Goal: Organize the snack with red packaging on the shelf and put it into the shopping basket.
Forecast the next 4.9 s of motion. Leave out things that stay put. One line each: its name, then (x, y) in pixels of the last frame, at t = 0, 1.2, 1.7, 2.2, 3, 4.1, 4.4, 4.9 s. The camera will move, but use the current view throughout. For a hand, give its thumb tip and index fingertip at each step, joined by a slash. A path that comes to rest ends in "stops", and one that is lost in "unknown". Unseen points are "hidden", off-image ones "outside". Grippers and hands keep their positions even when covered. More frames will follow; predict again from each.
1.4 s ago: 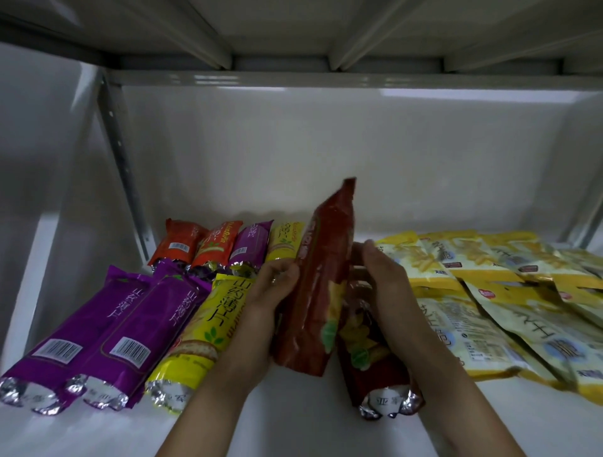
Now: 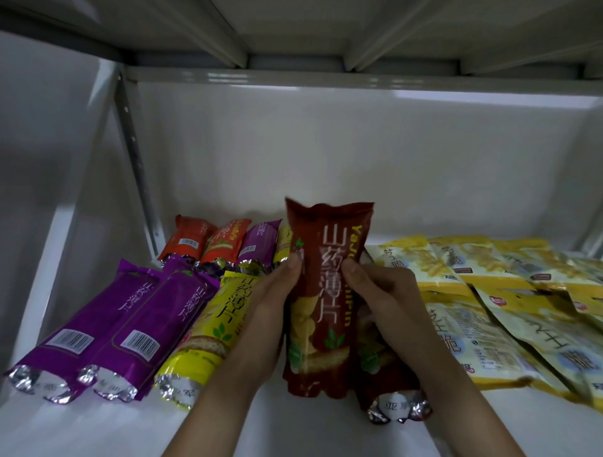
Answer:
dark red yam chip packet: (323, 297) (314, 357) (327, 332) (338, 306) (344, 274) (319, 340) (302, 347) (302, 347)
left hand: (299, 255)/(323, 256) (311, 267)/(323, 277) (322, 277)/(335, 295) (334, 279)/(340, 302) (337, 282)/(343, 286) (330, 319)/(305, 343) (320, 312)/(295, 338) (236, 289)/(226, 295)
right hand: (345, 257)/(333, 283) (338, 263)/(334, 277) (365, 245)/(352, 259) (377, 243)/(361, 255) (355, 255)/(340, 268) (342, 278)/(346, 269) (349, 273)/(347, 267) (262, 292)/(257, 306)

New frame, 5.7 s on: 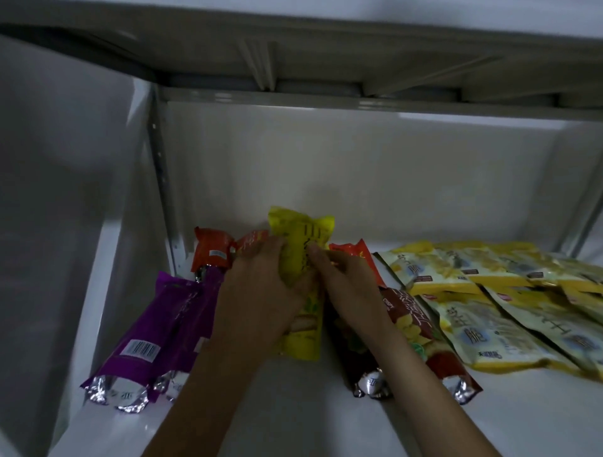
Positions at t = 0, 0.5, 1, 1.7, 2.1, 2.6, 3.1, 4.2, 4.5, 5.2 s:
yellow yam chip packet: (301, 283) (313, 272) (318, 306) (327, 320) (326, 306) (327, 284) (329, 266) (324, 236) (314, 231) (316, 224)
left hand: (316, 262)/(290, 245) (297, 243)/(311, 247) (293, 248)/(309, 251) (314, 262)/(323, 264) (324, 273)/(332, 281) (318, 269)/(329, 278) (316, 263)/(325, 270) (306, 261)/(298, 243) (284, 253)/(296, 249) (308, 263)/(309, 251)
right hand: (308, 244)/(307, 276) (338, 210)/(326, 251) (342, 230)/(332, 271) (333, 240)/(323, 262) (343, 233)/(329, 257) (352, 229)/(334, 258) (343, 237)/(325, 253) (322, 243)/(318, 266) (337, 240)/(321, 261) (337, 243)/(319, 246)

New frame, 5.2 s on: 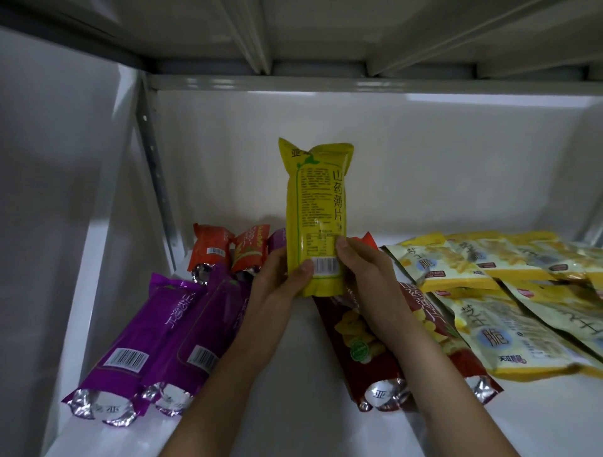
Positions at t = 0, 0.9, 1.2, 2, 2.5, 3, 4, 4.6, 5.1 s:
yellow yam chip packet: (317, 219) (314, 233) (308, 243) (308, 273) (305, 287) (305, 310) (303, 337) (308, 317) (316, 297)
left hand: (308, 262)/(309, 248) (299, 250)/(307, 248) (290, 254)/(302, 249) (288, 249)/(309, 244) (286, 248)/(302, 246) (289, 249)/(304, 248) (278, 246)/(291, 251) (291, 249)/(304, 257) (314, 254)/(324, 265)
right hand: (340, 239)/(320, 242) (330, 244)/(311, 239) (328, 243)/(309, 243) (325, 245)/(303, 251) (319, 242)/(308, 252) (323, 242)/(309, 258) (319, 245)/(316, 270) (336, 238)/(330, 253) (346, 227)/(338, 255)

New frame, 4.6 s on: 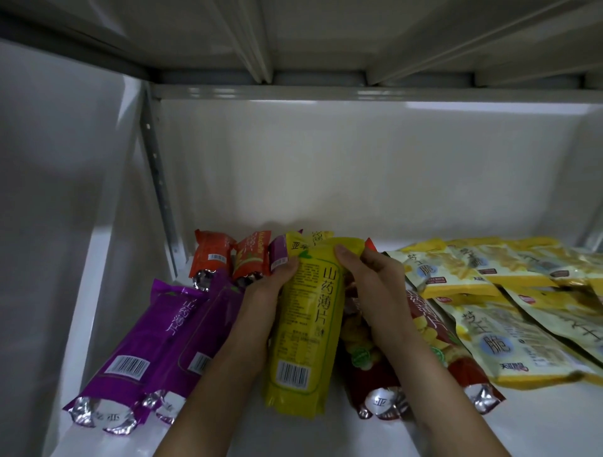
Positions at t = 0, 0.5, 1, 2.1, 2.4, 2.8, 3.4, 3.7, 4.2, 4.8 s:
yellow yam chip packet: (309, 324) (317, 304) (318, 280) (321, 247) (324, 240) (319, 228) (317, 241) (307, 253) (306, 272) (312, 305)
left hand: (292, 256)/(305, 264) (315, 261)/(325, 272) (312, 267)/(321, 274) (299, 264)/(310, 262) (300, 259)/(308, 258) (292, 261)/(306, 258) (290, 248)/(298, 248) (283, 260)/(298, 258) (282, 258)/(298, 257) (296, 259)/(311, 263)
right hand: (337, 245)/(331, 260) (346, 234)/(339, 262) (334, 241)/(328, 254) (332, 250)/(324, 249) (329, 251)/(318, 252) (323, 256)/(312, 256) (328, 255)/(316, 255) (328, 249)/(307, 253) (326, 248)/(308, 252) (330, 242)/(317, 258)

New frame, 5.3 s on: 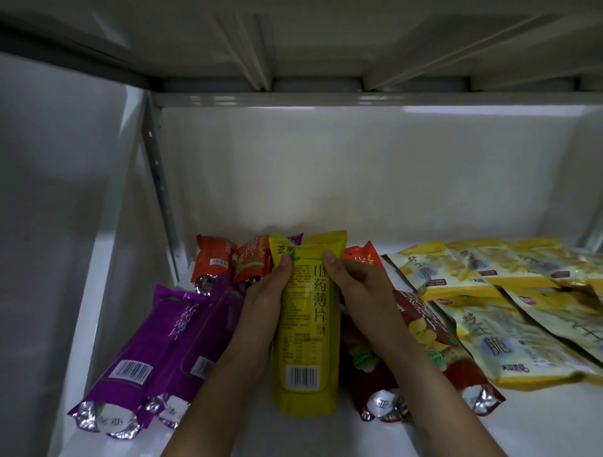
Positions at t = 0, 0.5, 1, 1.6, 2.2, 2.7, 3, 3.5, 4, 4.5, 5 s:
yellow yam chip packet: (307, 322) (300, 329) (303, 337) (279, 350) stops
purple yam chip packet: (205, 350) (205, 350) (205, 350) (209, 352) (213, 347) (233, 269) (234, 288) (226, 304) (224, 313) (228, 342) (234, 315)
left hand: (290, 257)/(309, 268) (285, 259)/(303, 281) (286, 269)/(271, 249) (234, 308)/(227, 302) (237, 310)/(226, 288) (230, 241)/(212, 221) (220, 238)/(233, 241) (221, 260)/(235, 264) (212, 250)/(234, 257) (226, 260)/(237, 258) (231, 261)/(251, 263)
right hand: (327, 248)/(322, 282) (330, 259)/(328, 257) (326, 268)/(317, 266) (301, 264)/(293, 263) (265, 272)/(260, 278) (256, 234)/(250, 247) (265, 239)/(256, 249) (252, 236)/(267, 274) (250, 234)/(265, 277) (238, 247)/(259, 287) (245, 239)/(273, 268)

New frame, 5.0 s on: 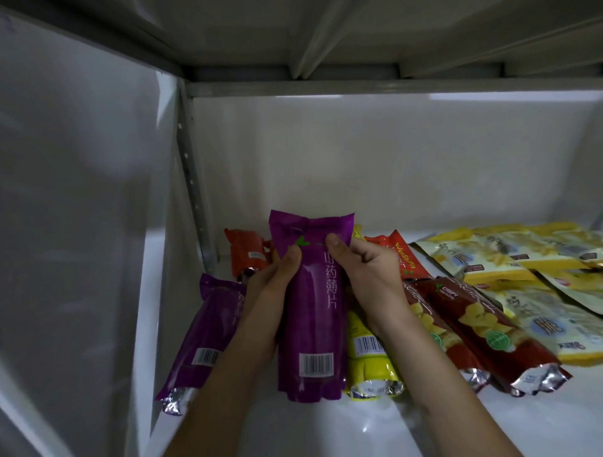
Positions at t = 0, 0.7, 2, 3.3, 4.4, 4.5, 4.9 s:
purple yam chip packet: (313, 306) (313, 292) (328, 241) (300, 234) (301, 273) (295, 283) (302, 293)
left hand: (303, 253)/(316, 255) (309, 259)/(319, 262) (312, 265)/(311, 257) (284, 254)/(290, 246) (279, 243)/(287, 241) (274, 238)/(282, 239) (282, 240)/(293, 241)
right hand: (324, 231)/(332, 259) (332, 227)/(323, 251) (342, 235)/(330, 245) (317, 249)/(308, 246) (317, 243)/(311, 256) (313, 250)/(306, 258) (321, 242)/(311, 260)

